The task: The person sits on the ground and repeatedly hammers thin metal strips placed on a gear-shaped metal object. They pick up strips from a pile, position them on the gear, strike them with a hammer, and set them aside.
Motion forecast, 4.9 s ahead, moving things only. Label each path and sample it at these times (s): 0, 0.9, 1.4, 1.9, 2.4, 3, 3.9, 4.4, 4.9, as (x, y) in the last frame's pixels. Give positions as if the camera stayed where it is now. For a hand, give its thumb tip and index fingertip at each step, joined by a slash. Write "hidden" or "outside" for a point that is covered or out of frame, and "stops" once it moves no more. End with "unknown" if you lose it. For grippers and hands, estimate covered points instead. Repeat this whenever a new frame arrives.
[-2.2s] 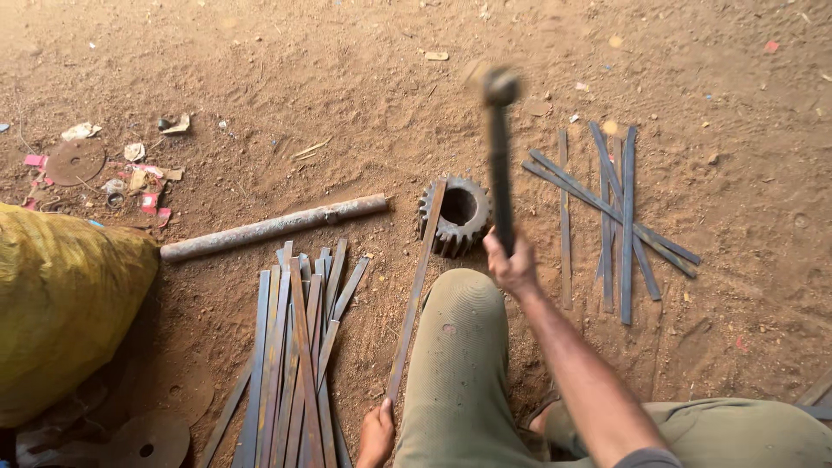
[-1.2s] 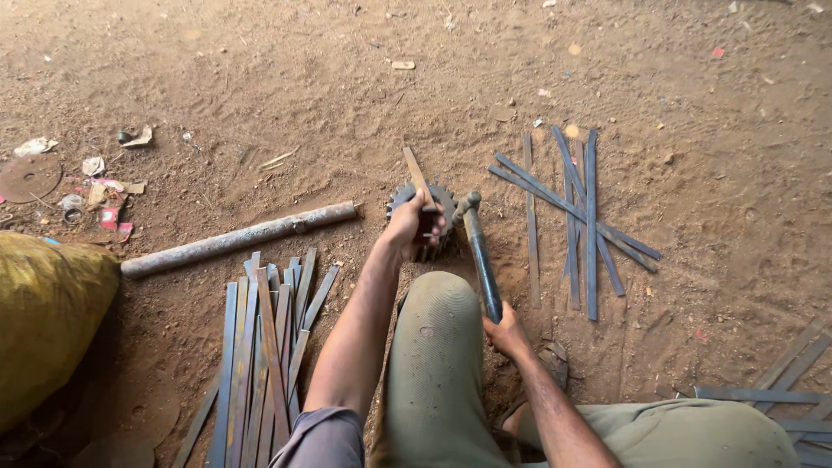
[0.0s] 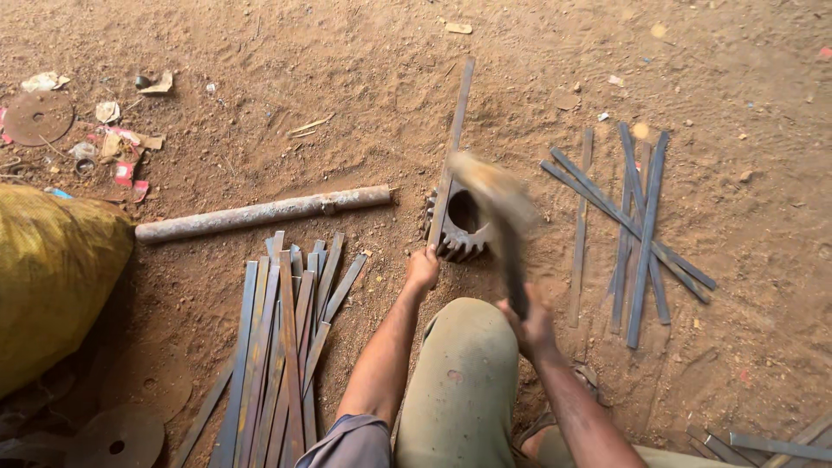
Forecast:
ball-peen hammer with dark handle: (507, 237) (483, 224) (471, 256) (513, 207) (526, 282) (528, 308) (545, 333) (538, 268) (528, 248)
thin rusty metal strip: (451, 156) (442, 192) (423, 231) (408, 295) (416, 248) (471, 180) (470, 180) (456, 182) (465, 180)
left hand: (433, 245)/(433, 256) (418, 284)/(420, 301) (398, 344)/(402, 357) (379, 420)/(383, 432) (390, 351)/(392, 357) (494, 209)/(514, 233) (490, 229)/(505, 237) (439, 266)/(435, 281) (441, 266)/(440, 283)
right hand: (497, 300)/(506, 302) (500, 299)/(504, 290) (488, 298)/(495, 275) (511, 284)/(528, 248) (522, 327)/(532, 304) (509, 340)/(503, 343) (518, 347)/(511, 345) (529, 335)/(548, 309) (528, 307)/(549, 283)

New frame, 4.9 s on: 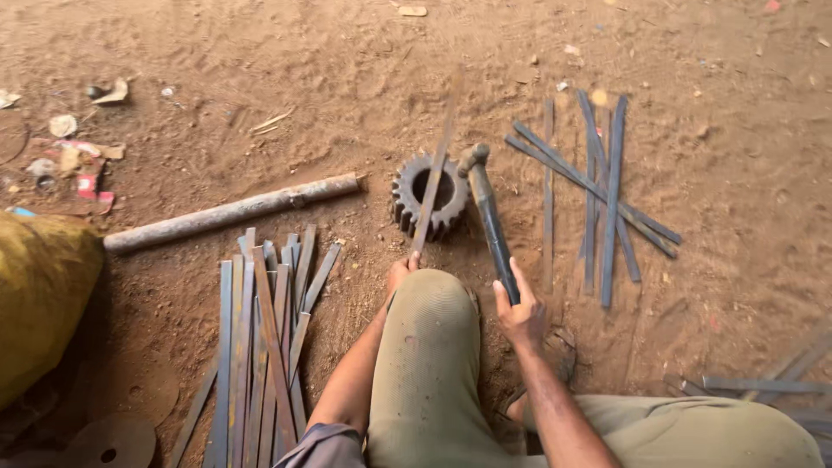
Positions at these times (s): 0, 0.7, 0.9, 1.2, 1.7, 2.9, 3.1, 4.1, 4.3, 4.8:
ball-peen hammer with dark handle: (491, 225) (486, 241) (484, 242) (480, 240) (498, 264) (490, 293) stops
thin rusty metal strip: (437, 166) (444, 146) (444, 141) (443, 135) (575, 204) stops
thin rusty metal strip: (274, 348) (274, 348) (274, 348) (274, 348) (274, 348) (275, 386) (282, 389) outside (450, 27) (434, 157)
left hand: (416, 253)/(418, 270) (447, 151)/(468, 186) (454, 157)/(472, 183) (471, 185)/(475, 183) (379, 298)/(363, 305) (304, 463)/outside outside (390, 155)/(398, 179) (422, 184)/(418, 188) (419, 225)/(415, 237)
right hand: (499, 283)/(517, 258) (501, 296)/(516, 271) (496, 300)/(512, 272) (483, 301)/(506, 276) (510, 308)/(518, 285) (523, 267)/(528, 255) (579, 270)/(578, 251) (691, 287)/(701, 274) (681, 286)/(687, 273) (502, 316)/(522, 297)

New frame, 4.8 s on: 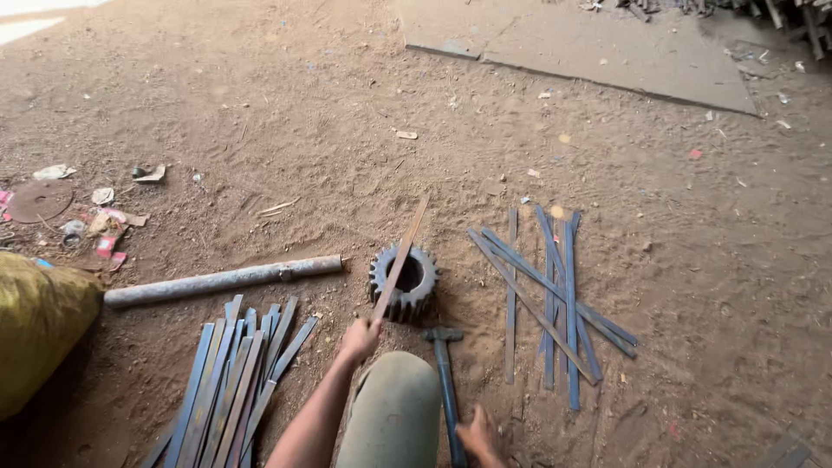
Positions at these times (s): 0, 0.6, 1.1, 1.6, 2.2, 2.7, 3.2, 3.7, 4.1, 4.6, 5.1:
ball-peen hammer with dark handle: (449, 393) (453, 393) (481, 387) (465, 318) (463, 279) (472, 346) (478, 365) (477, 368) (487, 385) (491, 386) (482, 348)
thin rusty metal strip: (400, 257) (415, 242) (401, 274) (396, 309) (385, 342) (388, 339) (423, 137) (412, 263) (417, 255) (422, 242) (413, 244)
left hand: (378, 319)/(375, 330) (428, 259)/(438, 263) (378, 356)/(381, 376) (370, 417)/(370, 424) (346, 457)/outside (354, 445)/(352, 447) (373, 238)/(366, 243) (400, 318)/(402, 329) (422, 271)/(441, 287) (436, 253)/(454, 275) (405, 318)/(408, 328)
right hand: (451, 420)/(474, 400) (452, 433)/(468, 434) (464, 422)/(465, 429) (446, 368)/(460, 368) (448, 351)/(457, 344) (460, 397)/(484, 377) (464, 404)/(482, 386) (469, 410)/(481, 395) (471, 420)/(478, 425) (468, 421)/(474, 433) (466, 402)/(477, 399)

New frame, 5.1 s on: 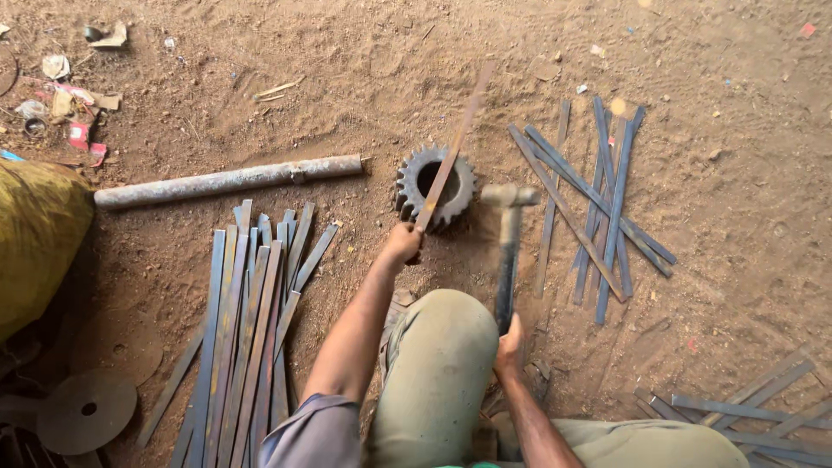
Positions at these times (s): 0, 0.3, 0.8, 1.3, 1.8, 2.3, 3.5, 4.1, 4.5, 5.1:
ball-peen hammer with dark handle: (507, 263) (515, 255) (536, 284) (523, 305) (518, 303) (508, 229) (513, 282) (521, 296) (514, 275) (477, 217)
thin rusty metal strip: (454, 147) (462, 141) (463, 151) (483, 133) (451, 156) (451, 178) (434, 189) (480, 150) (430, 210) (414, 257)
left hand: (426, 228)/(429, 239) (424, 229)/(422, 243) (433, 226)/(433, 245) (479, 147)/(499, 165) (437, 207)/(445, 216) (409, 269)/(408, 285) (397, 275)/(396, 294) (480, 162)/(494, 175) (399, 314)/(401, 315) (382, 368)/(386, 368)
right hand: (491, 321)/(501, 317) (487, 302)/(499, 297) (515, 331)/(527, 334) (505, 324)/(503, 332) (495, 325)/(500, 327) (486, 285)/(500, 274) (492, 320)/(508, 314) (496, 309)/(500, 311) (489, 311)/(499, 312) (475, 268)/(488, 248)

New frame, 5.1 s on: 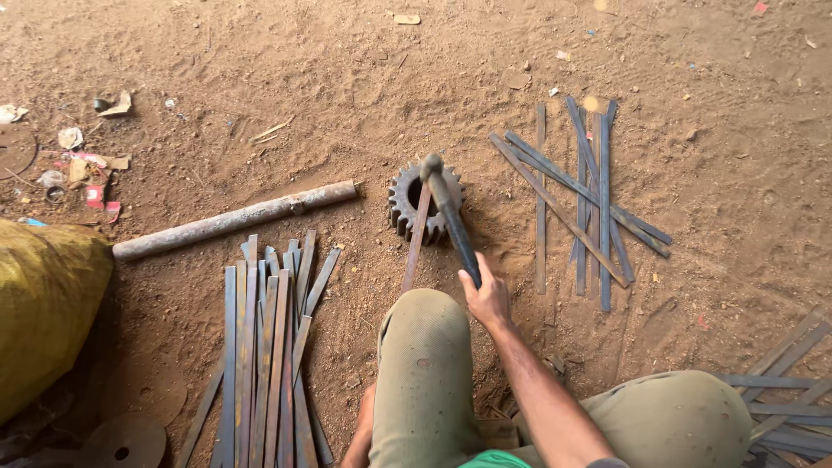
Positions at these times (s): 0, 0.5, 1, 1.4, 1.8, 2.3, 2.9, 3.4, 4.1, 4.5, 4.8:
ball-peen hammer with dark handle: (452, 222) (506, 291) (512, 293) (512, 299) (508, 308) (508, 308) (508, 308) (503, 307) (508, 285) (490, 221) (466, 219)
thin rusty metal strip: (410, 270) (427, 206) (468, 150) (447, 151) (447, 189) (460, 177) (430, 222) (419, 180) (418, 174) (414, 208) (415, 217)
left hand: (389, 382)/(394, 383) (403, 293)/(408, 301) (463, 163)/(483, 171) (444, 168)/(464, 183) (462, 261)/(464, 271) (398, 253)/(388, 245) (351, 258)/(343, 262) (413, 201)/(433, 206) (411, 257)/(419, 272) (393, 295)/(395, 308) (395, 303)/(398, 319)
right hand: (462, 272)/(473, 251) (497, 327)/(517, 308) (493, 324)/(501, 324) (487, 324)/(487, 327) (478, 264)/(478, 262) (510, 247)/(516, 259) (559, 204)/(588, 176) (490, 340)/(518, 319) (490, 318)/(497, 325) (477, 280)/(500, 257) (479, 279)/(489, 259)

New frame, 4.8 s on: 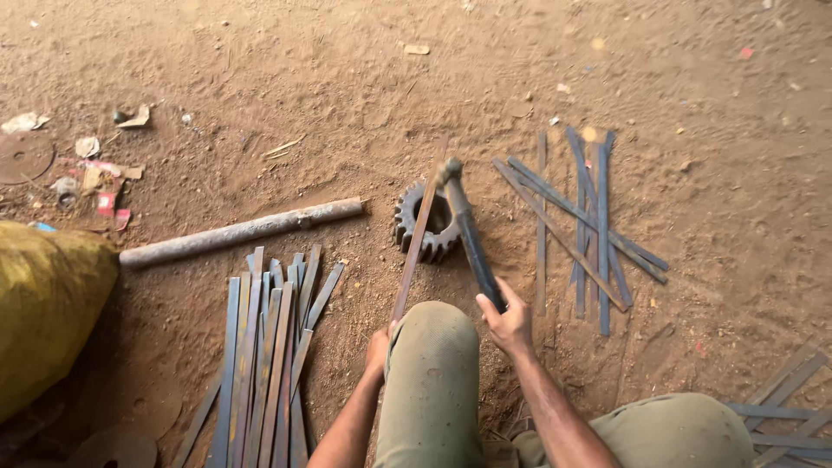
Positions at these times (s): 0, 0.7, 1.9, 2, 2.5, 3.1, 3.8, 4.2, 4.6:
ball-peen hammer with dark handle: (469, 237) (476, 233) (527, 320) (528, 320) (515, 321) (467, 244) (460, 250) (521, 315) (517, 307)
thin rusty metal strip: (417, 234) (415, 262) (447, 200) (458, 184) (447, 188) (441, 184) (421, 235) (441, 193) (462, 173)
left hand: (395, 319)/(397, 336) (398, 362)/(391, 359) (431, 236)/(447, 242) (442, 212)/(460, 214) (443, 211)/(453, 219) (415, 266)/(418, 282) (406, 295)/(403, 310) (421, 268)/(429, 278) (460, 183)/(484, 197)
right hand: (480, 296)/(490, 277) (476, 294)/(479, 294) (502, 343)/(511, 355) (506, 336)/(511, 351) (497, 333)/(503, 337) (468, 299)/(483, 273) (464, 295)/(472, 280) (501, 348)/(516, 343) (505, 350)/(521, 345)

